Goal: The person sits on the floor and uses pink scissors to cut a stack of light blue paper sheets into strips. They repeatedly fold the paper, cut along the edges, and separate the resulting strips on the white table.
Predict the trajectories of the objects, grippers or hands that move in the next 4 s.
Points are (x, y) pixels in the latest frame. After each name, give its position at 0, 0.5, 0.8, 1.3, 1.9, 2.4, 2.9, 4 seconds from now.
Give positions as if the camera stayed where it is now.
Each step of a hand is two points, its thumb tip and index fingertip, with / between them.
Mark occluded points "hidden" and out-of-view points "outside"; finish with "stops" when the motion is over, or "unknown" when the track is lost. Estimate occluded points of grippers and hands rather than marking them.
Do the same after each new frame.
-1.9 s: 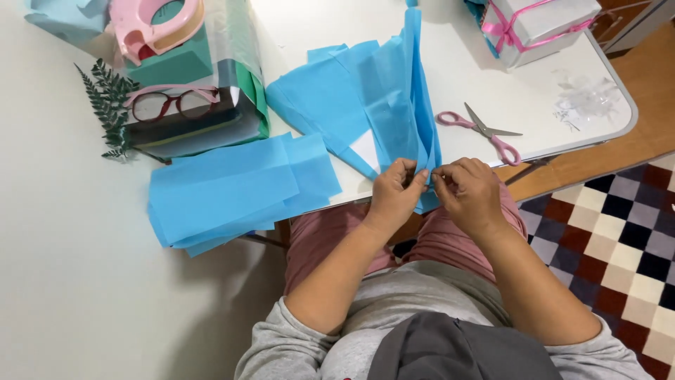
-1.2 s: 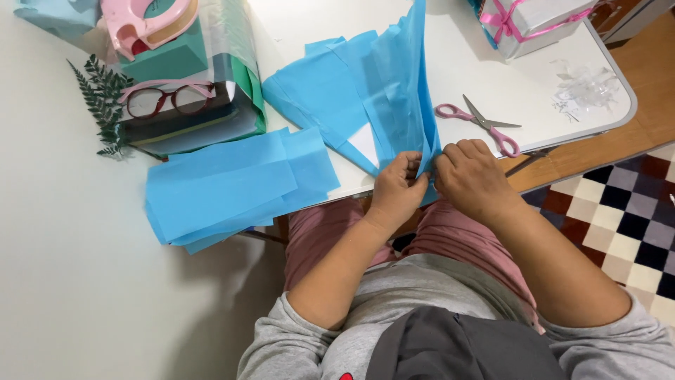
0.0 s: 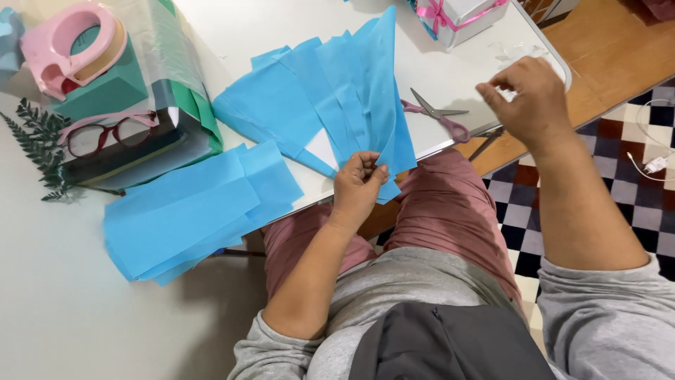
folded blue paper sheet: (388, 106) (395, 107) (398, 112) (392, 119) (387, 128) (357, 101) (347, 109) (348, 49)
fan of pleated blue paper: (306, 97) (302, 114) stops
left hand: (384, 167)/(380, 159) (391, 170)/(397, 165) (412, 175)/(411, 177) (387, 179)/(397, 182) (388, 154)/(378, 142) (401, 173)/(371, 163) (412, 173)/(389, 136) (411, 174)/(390, 135)
right hand: (477, 87)/(495, 88) (400, 155)/(407, 138) (405, 159)/(400, 135) (390, 160)/(386, 139) (397, 109)/(391, 106) (386, 101)/(384, 103) (384, 99)/(380, 99) (376, 57)/(387, 64)

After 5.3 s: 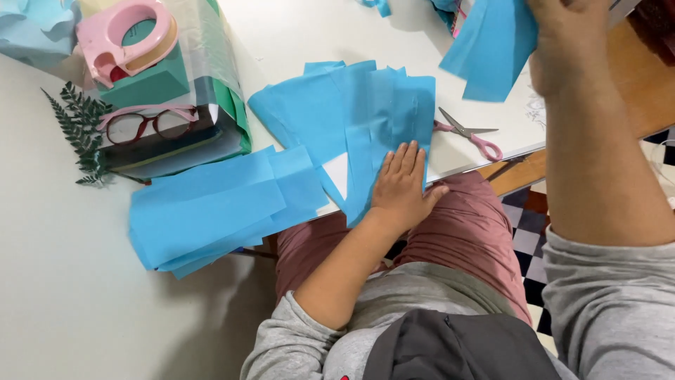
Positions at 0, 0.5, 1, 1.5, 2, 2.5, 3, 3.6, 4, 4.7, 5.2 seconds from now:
pink-handled scissors: (463, 132) (463, 132) (463, 132) (463, 132) (460, 129) (506, 133) (439, 244) (427, 251) (417, 258) (418, 261) (414, 255)
folded blue paper sheet: (496, 42) (457, 108) (460, 148) (435, 189) (389, 172) (388, 166) (415, 165) (412, 194) (404, 209) stops
left hand: (446, 190)/(422, 150) (412, 181)/(412, 158) (411, 216)/(405, 201) (378, 211)/(387, 228) (386, 198)/(386, 184) (392, 201)/(392, 198) (405, 220)/(398, 226) (407, 226)/(366, 242) (399, 233)/(364, 246) (402, 234)/(407, 233) (396, 235)/(394, 246)
right hand: outside/(510, 6) (437, 143)/(439, 156) (457, 193)/(500, 134) (455, 215)/(440, 219) (462, 141)/(467, 111) (515, 150)/(511, 125) (443, 240)/(440, 217) (438, 238)/(433, 230) (436, 239)/(424, 236) (426, 259)/(422, 240) (427, 247)/(419, 237)

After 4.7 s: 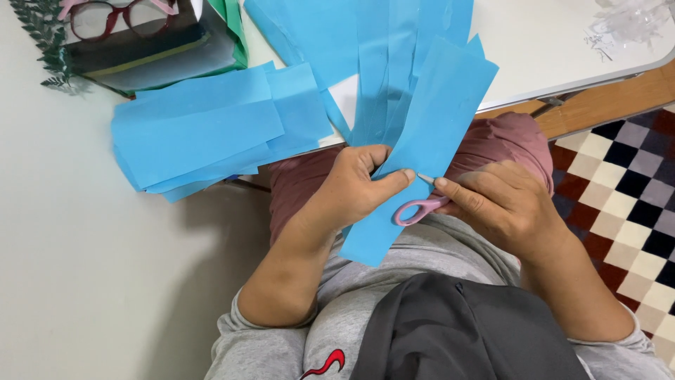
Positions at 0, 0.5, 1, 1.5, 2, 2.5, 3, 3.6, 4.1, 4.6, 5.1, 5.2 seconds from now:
pink-handled scissors: (430, 202) (425, 196) (436, 209) (432, 211) (440, 223) (436, 222) (439, 218) (436, 214) (463, 214) (439, 213) (483, 196) (490, 200)
folded blue paper sheet: (424, 148) (417, 149) (422, 158) (418, 165) (419, 179) (423, 174) (418, 163) (421, 161) (425, 165) (430, 155) (433, 160) (427, 154)
left hand: (413, 172)/(420, 171) (407, 173)/(403, 185) (421, 178)/(414, 185) (413, 185)/(386, 196) (416, 196)/(377, 198) (417, 191)/(395, 201) (424, 183)/(411, 186) (420, 182)/(409, 187) (418, 182)/(415, 189) (421, 185)/(410, 192) (420, 183)/(408, 190) (419, 177)/(413, 185)
right hand: (437, 202)/(437, 179) (440, 190)/(434, 177) (438, 214)/(437, 189) (442, 212)/(440, 190) (449, 222)/(440, 199) (443, 219)/(441, 197) (441, 228)/(438, 199) (436, 222)/(436, 193) (466, 219)/(463, 183) (438, 220)/(442, 192) (479, 212)/(463, 181) (493, 211)/(471, 184)

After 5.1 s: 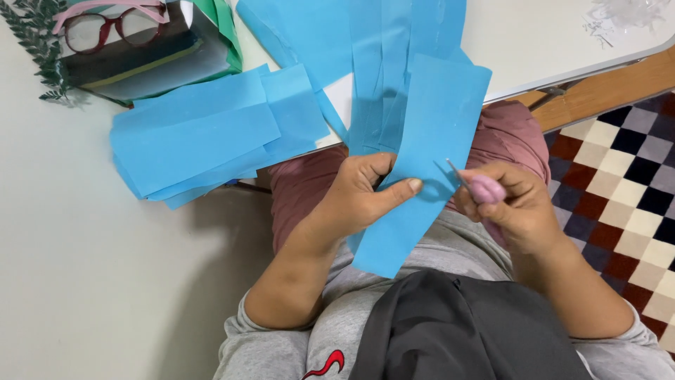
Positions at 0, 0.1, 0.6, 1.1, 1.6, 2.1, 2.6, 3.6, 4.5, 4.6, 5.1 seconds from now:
pink-handled scissors: (480, 192) (487, 196) (470, 194) (468, 197) (470, 197) (469, 197) (465, 196) (472, 196) (466, 184) stops
folded blue paper sheet: (427, 158) (421, 153) (425, 127) (429, 127) (425, 120) (423, 122) (413, 122) (422, 126) (421, 130) (421, 130) (416, 122)
left hand: (415, 182)/(403, 189) (414, 175)/(409, 184) (417, 170)/(406, 180) (419, 170)/(389, 189) (417, 165)/(396, 183) (417, 167)/(389, 187) (417, 168)/(393, 187) (419, 170)/(404, 184) (416, 168)/(400, 185) (416, 168)/(399, 185) (414, 163)/(407, 169)
right hand: (476, 209)/(460, 178) (490, 207)/(467, 181) (472, 194)/(449, 179) (474, 188)/(447, 184) (475, 187)/(451, 186) (473, 185)/(450, 183) (469, 185)/(444, 180) (476, 186)/(450, 182) (460, 191)/(448, 178) stops

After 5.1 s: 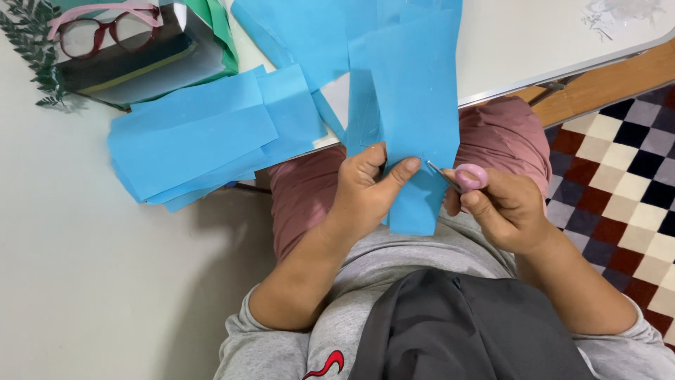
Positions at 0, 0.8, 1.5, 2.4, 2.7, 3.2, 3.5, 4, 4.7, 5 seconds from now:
pink-handled scissors: (464, 183) (528, 212) (628, 161) (578, 171) (556, 159) (439, 185) (428, 186) (428, 182) (422, 191) (421, 191)
folded blue paper sheet: (413, 121) (436, 191) (497, 186) (388, 137) (368, 125) (394, 140) (397, 134) (396, 129) (388, 141) (392, 135)
left hand: (411, 163)/(405, 168) (447, 199)/(433, 128) (428, 175)/(446, 183) (407, 155)/(406, 183) (384, 139)/(384, 130) (407, 153)/(395, 132) (418, 151)/(412, 133) (423, 146)/(415, 128) (420, 152)/(410, 122) (414, 152)/(402, 122)
right hand: (459, 190)/(446, 175) (543, 188)/(487, 178) outside/(628, 106) (597, 120)/(578, 94) (563, 125)/(547, 123) (440, 192)/(457, 159) (427, 196)/(433, 162) (431, 186)/(432, 159) (429, 195)/(428, 152) (433, 195)/(423, 152)

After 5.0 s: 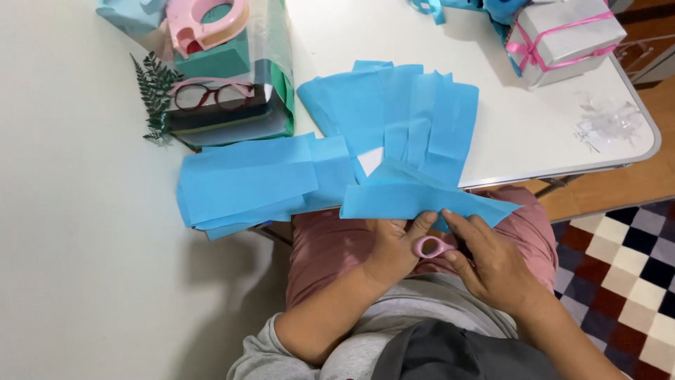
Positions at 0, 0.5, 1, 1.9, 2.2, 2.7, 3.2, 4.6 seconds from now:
pink-handled scissors: (439, 246) (437, 247) (435, 247) (435, 250) (437, 252) (434, 255) (434, 258) (474, 233)
folded blue paper sheet: (417, 198) (414, 199) (415, 200) (413, 198) (409, 196) (407, 202) (400, 197) (429, 179)
left hand: (434, 215)/(426, 189) (436, 218)/(431, 231) (434, 216)/(429, 227) (438, 219)/(434, 198) (434, 220)/(434, 205) (435, 219)/(433, 206) (435, 221)/(436, 212) (429, 210)/(423, 219)
right hand: (449, 251)/(443, 213) (446, 256)/(449, 215) (442, 258)/(449, 219) (438, 257)/(451, 215) (440, 257)/(453, 215) (438, 260)/(445, 219) (438, 263)/(443, 223) (458, 243)/(444, 231)

